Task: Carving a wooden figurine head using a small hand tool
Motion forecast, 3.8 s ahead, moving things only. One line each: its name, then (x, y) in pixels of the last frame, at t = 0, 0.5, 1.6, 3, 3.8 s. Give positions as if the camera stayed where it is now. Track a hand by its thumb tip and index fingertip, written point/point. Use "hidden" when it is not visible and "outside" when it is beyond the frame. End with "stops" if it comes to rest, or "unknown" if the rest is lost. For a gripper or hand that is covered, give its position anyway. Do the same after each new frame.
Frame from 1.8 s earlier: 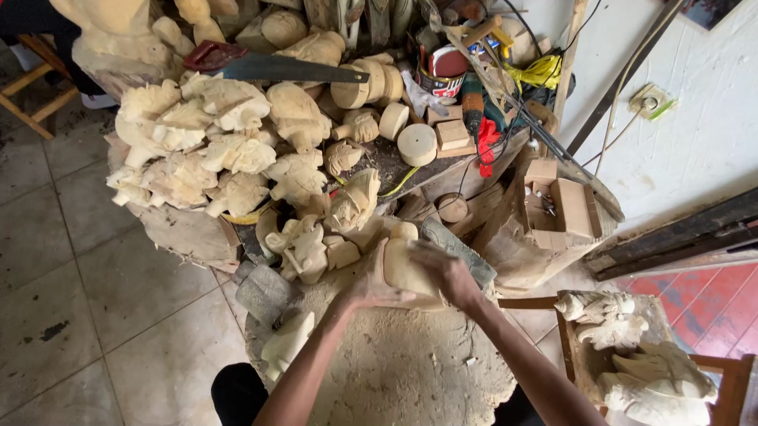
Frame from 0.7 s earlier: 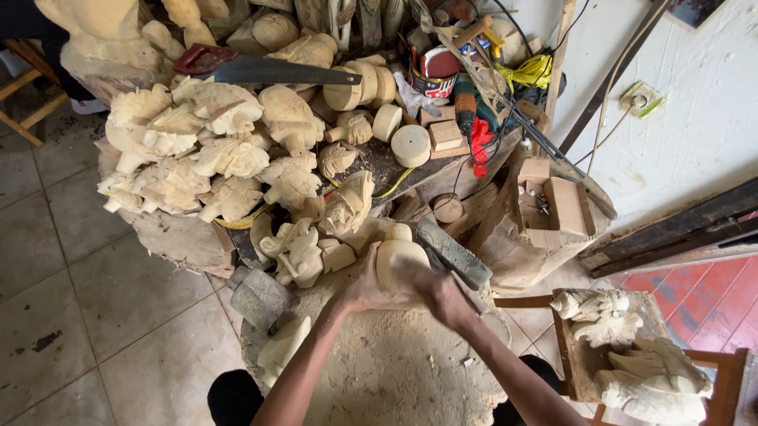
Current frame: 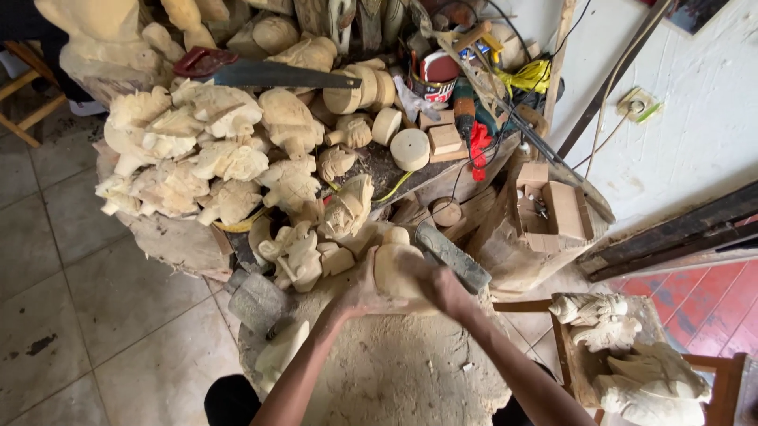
small piece of sandpaper: (413, 267) (410, 267) (429, 260) (425, 266) (415, 262)
left hand: (410, 290)/(372, 266) (414, 297)/(402, 263) (382, 306)/(380, 294) (408, 266)/(391, 261) (415, 307)/(396, 246)
right hand: (415, 269)/(399, 266) (413, 276)/(403, 270) (427, 272)/(417, 256) (414, 281)/(409, 281) (413, 272)/(399, 264)

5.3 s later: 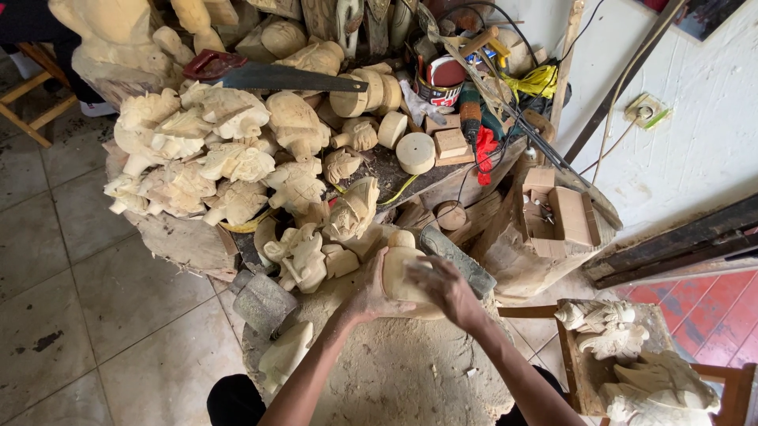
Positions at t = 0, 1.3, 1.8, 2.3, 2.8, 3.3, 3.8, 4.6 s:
small piece of sandpaper: (422, 271) (420, 252) (424, 251) (423, 256) stops
left hand: (413, 307)/(390, 252) (416, 311)/(391, 253) (415, 313)/(390, 254) (414, 310)/(388, 252) (414, 304)/(388, 250) (413, 313)/(391, 256) (376, 279)/(349, 239) (439, 287)/(420, 245)
right hand: (416, 282)/(406, 272) (432, 264)/(413, 259) (418, 269)/(413, 267) (413, 277)/(403, 268) (414, 274)/(404, 265) (415, 265)/(403, 261) (414, 270)/(414, 281) (420, 274)/(402, 272)

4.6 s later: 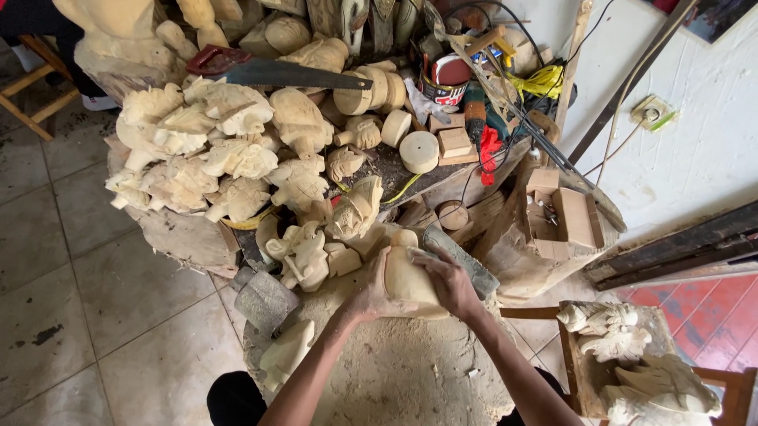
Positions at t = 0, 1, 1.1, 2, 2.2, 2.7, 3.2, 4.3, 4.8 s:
small piece of sandpaper: (422, 258) (426, 257) (413, 256) (419, 261) (411, 272) (410, 276) (442, 267) (418, 249) (411, 254)
left hand: (442, 289)/(422, 247) (414, 310)/(391, 251) (414, 309)/(392, 249) (417, 308)/(392, 248) (417, 299)/(391, 250) (414, 310)/(389, 248) (416, 312)/(390, 250) (421, 302)/(394, 251) (416, 304)/(392, 253)
right hand: (424, 276)/(405, 275) (423, 265)/(399, 258) (423, 266)/(401, 258) (420, 269)/(401, 264) (415, 277)/(397, 269) (418, 283)/(401, 279) (448, 259)/(437, 250) (416, 269)/(402, 266) (416, 279)/(391, 276)

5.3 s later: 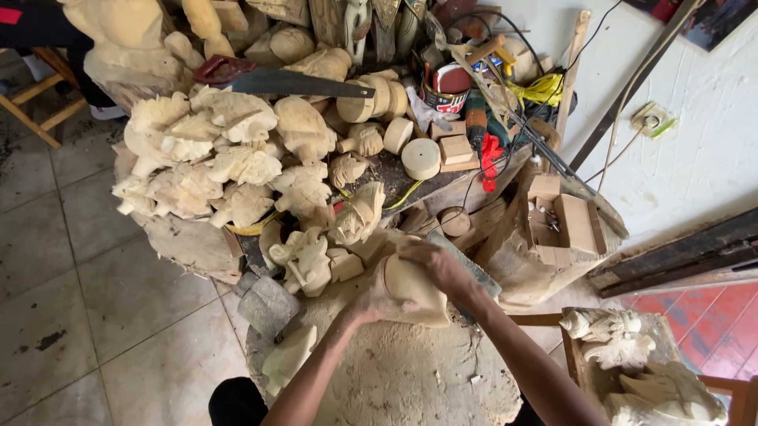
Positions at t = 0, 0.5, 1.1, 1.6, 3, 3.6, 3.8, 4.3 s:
small piece of sandpaper: (410, 251) (418, 245) (420, 276) (426, 267) (462, 289) (445, 308) stops
left hand: (424, 312)/(397, 253) (421, 307)/(393, 252) (416, 305)/(388, 255) (420, 305)/(395, 259) (414, 349)/(391, 269) (407, 326)/(394, 258) (400, 326)/(387, 255) (402, 324)/(390, 263)
right hand: (417, 263)/(392, 267) (421, 249)/(404, 254) (428, 289)/(413, 282) (427, 281)/(414, 274) (461, 288)/(453, 272) (430, 302)/(443, 254) (409, 306)/(429, 249) (418, 305)/(426, 266)

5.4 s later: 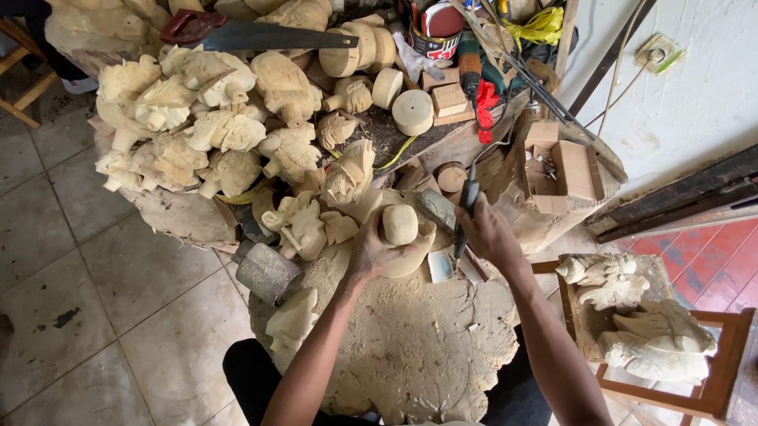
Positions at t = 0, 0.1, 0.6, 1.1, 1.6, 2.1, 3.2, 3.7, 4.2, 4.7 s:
black corded rotary carving tool: (465, 213) (467, 210) (488, 204) (463, 208) (468, 221) (461, 226) (443, 221) (442, 227) (438, 225) (434, 225)
left hand: (418, 250)/(392, 205) (416, 250)/(391, 206) (414, 252)/(389, 208) (415, 252)/(389, 209) (414, 252)/(389, 208) (415, 251)/(389, 209) (417, 246)/(397, 204) (427, 233)/(400, 205) stops
right hand: (453, 215)/(465, 211) (457, 205)/(464, 212) (496, 196)/(495, 203) (467, 209)/(475, 200) (465, 221)/(495, 212) (466, 240)/(483, 238) (454, 242)/(447, 209) (445, 239)/(443, 215) (441, 230)/(438, 225) (442, 234)/(433, 229)

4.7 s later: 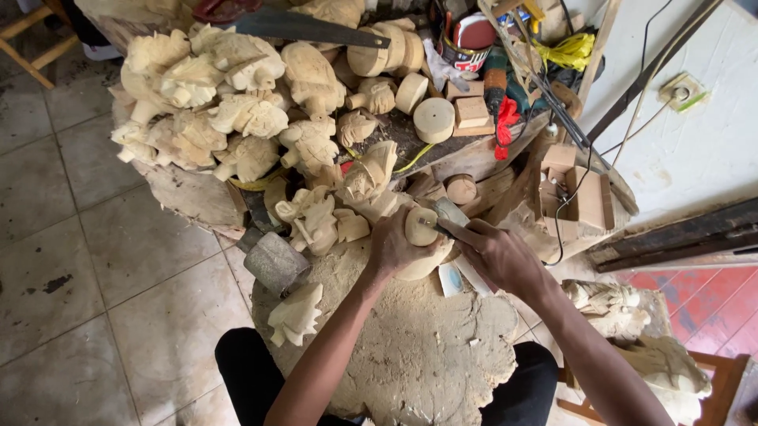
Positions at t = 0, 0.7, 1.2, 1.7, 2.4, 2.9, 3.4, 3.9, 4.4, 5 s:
black corded rotary carving tool: (458, 234) (459, 234) (455, 228) (456, 235) (453, 249) (455, 244) (457, 235) (457, 243) (457, 236) (456, 245)
right hand: (463, 245)/(454, 239) (461, 240)/(456, 237) (462, 244)/(457, 239) (460, 252)/(455, 248) (451, 260)/(446, 235) (455, 254)/(452, 231) (457, 244)/(455, 223) (457, 253)/(452, 229) (461, 248)/(457, 226) (459, 256)/(454, 234)

